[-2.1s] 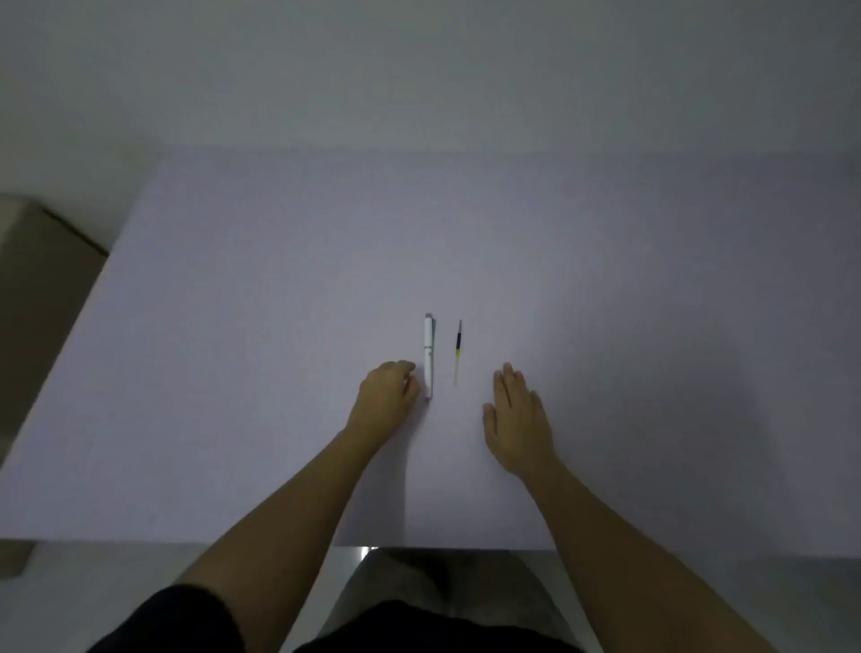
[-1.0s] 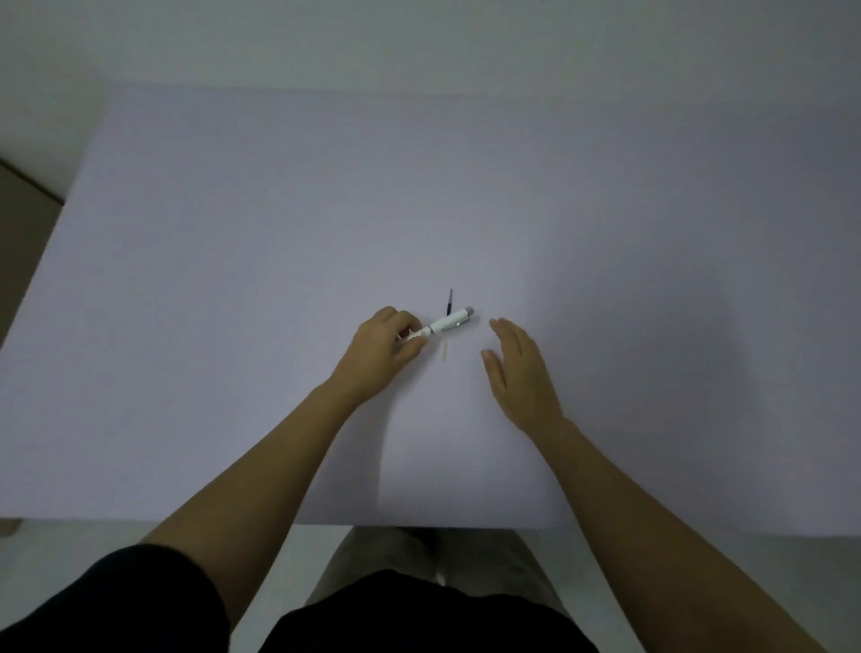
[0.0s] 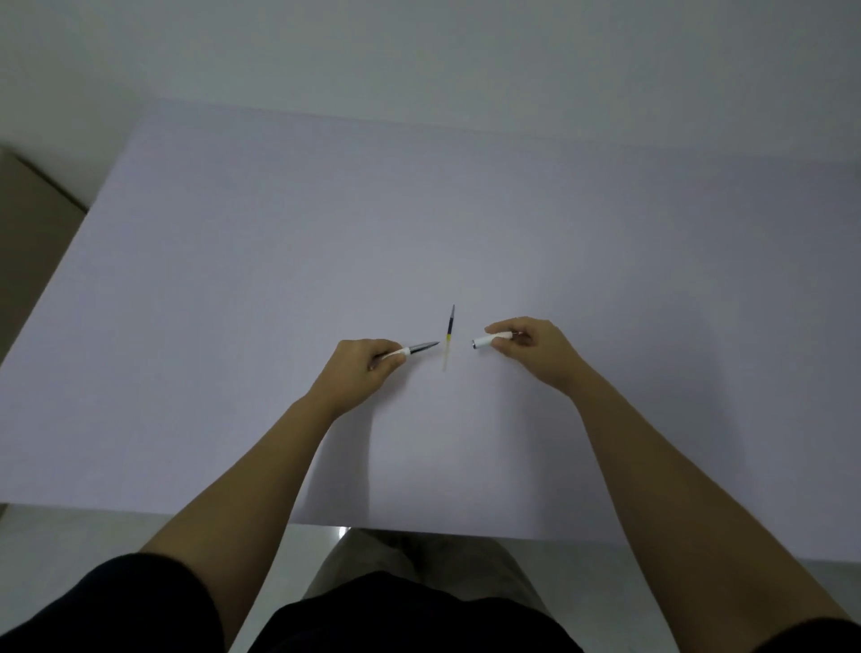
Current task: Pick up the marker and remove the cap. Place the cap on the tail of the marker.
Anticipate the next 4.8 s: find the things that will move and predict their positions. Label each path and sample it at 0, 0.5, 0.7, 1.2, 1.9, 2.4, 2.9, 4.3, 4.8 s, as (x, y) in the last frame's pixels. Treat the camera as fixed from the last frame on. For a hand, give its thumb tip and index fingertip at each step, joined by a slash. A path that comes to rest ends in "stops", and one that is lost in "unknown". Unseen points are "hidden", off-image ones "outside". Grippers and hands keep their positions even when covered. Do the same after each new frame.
white pen barrel: (391, 355) (405, 333) (402, 331) (408, 329) (443, 320) (444, 324) (445, 325) (444, 324) (445, 318)
gray conical pen tip section: (424, 347) (436, 318) (432, 317) (437, 315) (475, 319) (479, 325) (473, 325) (477, 324) (483, 315)
left hand: (403, 349)/(401, 361) (415, 327)/(415, 332) (411, 326)/(411, 331) (417, 325)/(417, 329) (444, 320)/(436, 328) (446, 327)/(442, 327) (447, 327)/(445, 324) (447, 327)/(446, 326) (446, 320)/(446, 322)
right hand: (494, 341)/(492, 329) (481, 335)/(489, 330) (476, 334)/(486, 321) (486, 318)/(492, 317) (467, 320)/(467, 323) (466, 333)/(465, 325) (473, 321)/(472, 329) (472, 331)/(471, 323) (469, 318)/(467, 308)

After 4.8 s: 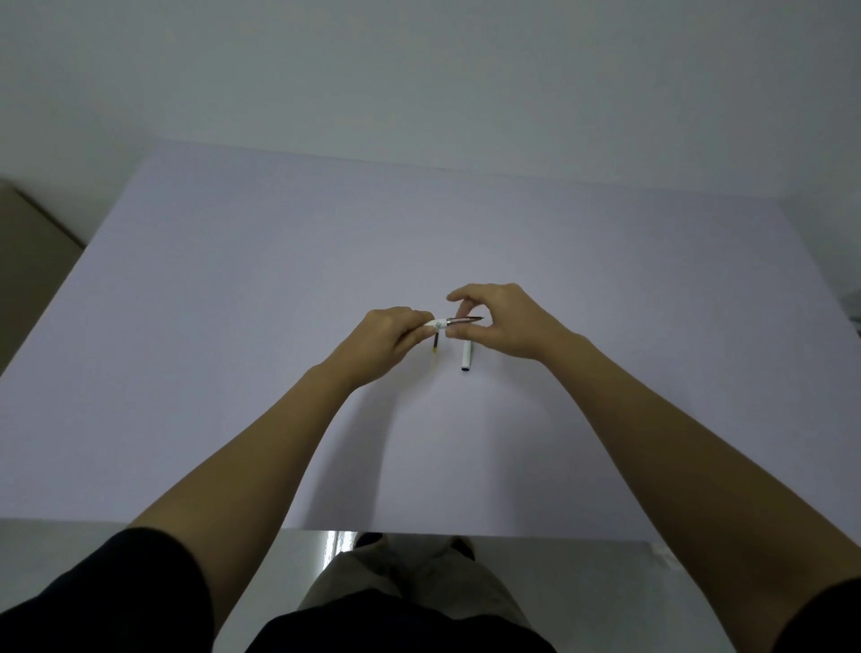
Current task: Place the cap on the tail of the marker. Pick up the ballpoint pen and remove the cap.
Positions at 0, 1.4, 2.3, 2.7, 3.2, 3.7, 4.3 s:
white pen barrel: (429, 324) (430, 322) (399, 330) (397, 331) (389, 340) (401, 330) (398, 357)
gray conical pen tip section: (463, 320) (458, 316) (485, 301) (494, 355) (482, 356) stops
white refill with black tip: hidden hidden (423, 319) (424, 314) (414, 319) (426, 306) (466, 313)
left hand: (430, 325)/(430, 329) (423, 324)/(441, 314) (417, 324)/(417, 333) (414, 325)/(416, 333) (403, 331)/(405, 338) (416, 319)/(417, 326) (416, 348)/(414, 354)
right hand: (451, 324)/(449, 316) (461, 318)/(458, 312) (475, 303)/(487, 297) (489, 355)/(499, 347) (478, 353)/(488, 347) (469, 324)/(467, 331) (478, 301)/(476, 308)

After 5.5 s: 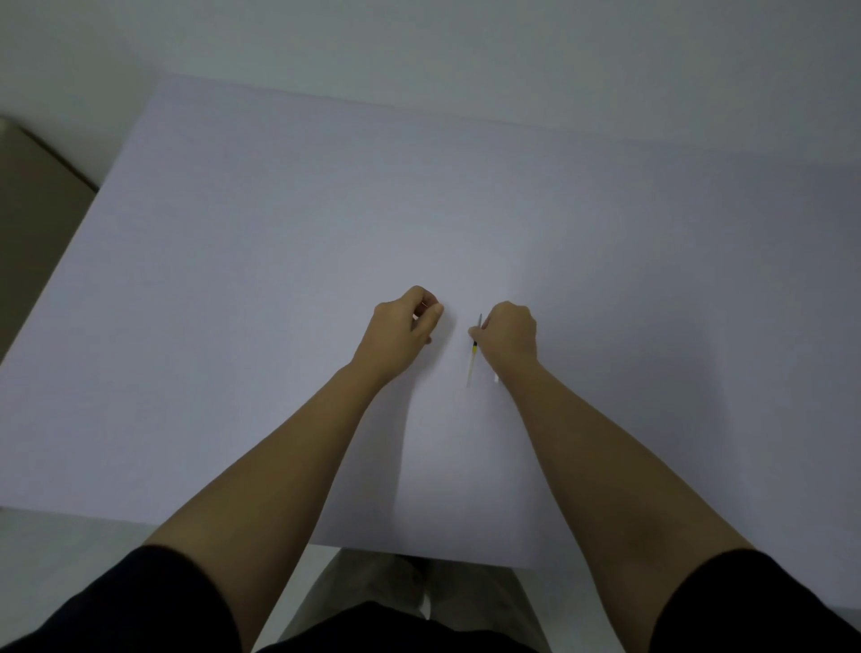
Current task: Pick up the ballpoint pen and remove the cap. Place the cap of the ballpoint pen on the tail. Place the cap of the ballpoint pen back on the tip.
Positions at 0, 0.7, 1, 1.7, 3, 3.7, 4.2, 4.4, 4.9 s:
white pen barrel: (416, 318) (406, 315) (403, 322) (462, 317) (464, 307) (442, 308) (438, 311) (447, 303) (456, 301)
gray conical pen tip section: (526, 357) (526, 357) (526, 357) (526, 357) (526, 357) (520, 360) (537, 305) (536, 289) (533, 283)
clear refill with black ink and yellow band: (474, 349) (466, 341) (452, 332) (541, 302) (500, 309) (471, 307) (468, 310) (477, 304) (488, 305)
left hand: (435, 304)/(433, 312) (413, 317)/(419, 308) (414, 318)/(415, 312) (475, 320)/(485, 312) (482, 307)/(487, 295) (456, 307)/(464, 307) (453, 308)/(461, 306) (461, 302)/(467, 300) (471, 300)/(476, 301)
right hand: (476, 330)/(486, 336) (478, 332)/(479, 335) (458, 315)/(455, 327) (547, 287)/(547, 284) (513, 285)/(507, 290) (526, 355)/(536, 350) (542, 301)/(543, 299) (546, 286)/(547, 285) (542, 281)/(542, 279)

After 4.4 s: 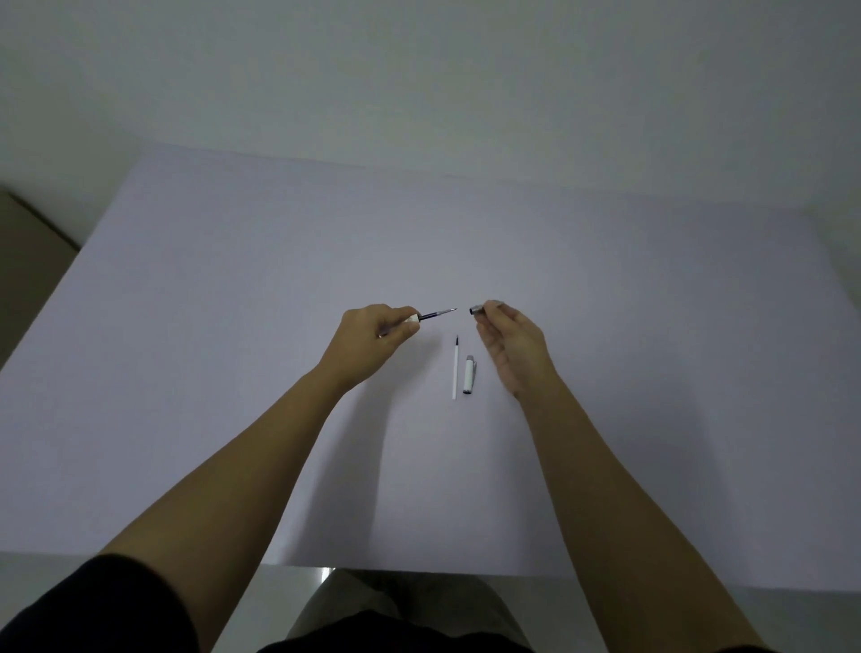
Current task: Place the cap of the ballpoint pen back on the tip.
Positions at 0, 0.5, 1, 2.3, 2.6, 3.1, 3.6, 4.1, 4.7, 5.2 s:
white pen barrel: (401, 323) (409, 321) (410, 321) (408, 326) (410, 322) (414, 318) stops
gray conical pen tip section: (480, 308) (475, 303) (472, 304) (445, 320) (445, 318) (449, 313) (454, 313) (455, 307) stops
left hand: (413, 321)/(419, 320) (421, 319)/(427, 320) (422, 316)/(426, 321) (419, 321)/(431, 321) (420, 318)/(430, 318) (426, 315)/(436, 315) stops
right hand: (488, 306)/(488, 304) (482, 300)/(481, 298) (478, 300)/(479, 296) (452, 314)/(451, 319) (451, 316)/(449, 315) (454, 312)/(451, 311) (458, 306)/(454, 311) (461, 302)/(456, 307) (457, 306)/(454, 305) (458, 306)/(453, 298)

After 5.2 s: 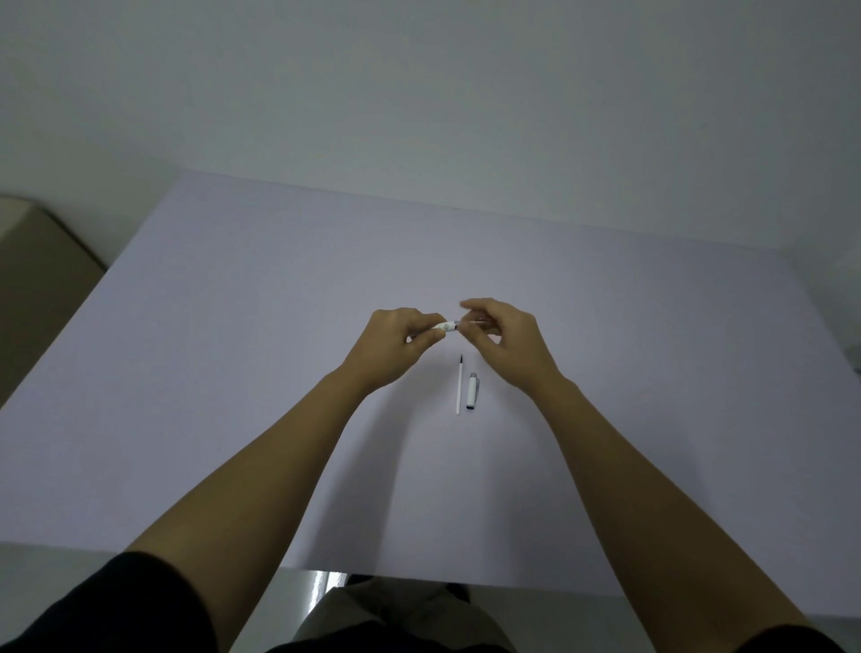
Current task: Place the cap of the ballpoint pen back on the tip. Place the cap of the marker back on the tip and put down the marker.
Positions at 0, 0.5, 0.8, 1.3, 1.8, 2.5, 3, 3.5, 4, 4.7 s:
white pen barrel: (429, 330) (426, 328) (415, 319) (388, 333) (413, 333) (422, 319) (422, 320) (424, 316) (426, 324) (428, 379)
white pen cap with clip: (472, 390) (472, 390) (472, 390) (473, 386) (494, 307) (494, 296) (487, 302) (466, 301) (464, 309) (436, 350)
gray conical pen tip section: (468, 323) (457, 323) (453, 305) (423, 319) (447, 325) (458, 309) (454, 310) hidden hidden hidden
left hand: (440, 326)/(447, 326) (436, 325)/(443, 322) (422, 315)/(429, 314) (396, 328)/(402, 329) (420, 329)/(425, 331) (429, 315)/(435, 316) (428, 316)/(433, 318) (431, 312)/(435, 312) (434, 318)/(435, 319) (430, 378)/(420, 391)
right hand: (464, 322)/(460, 315) (461, 318)/(454, 319) (490, 339)/(488, 337) (475, 383)/(481, 386) (491, 305)/(497, 299) (489, 292)/(490, 298) (481, 298)/(482, 302) (478, 289)/(460, 300) (472, 296)/(456, 309) (475, 399)/(484, 372)

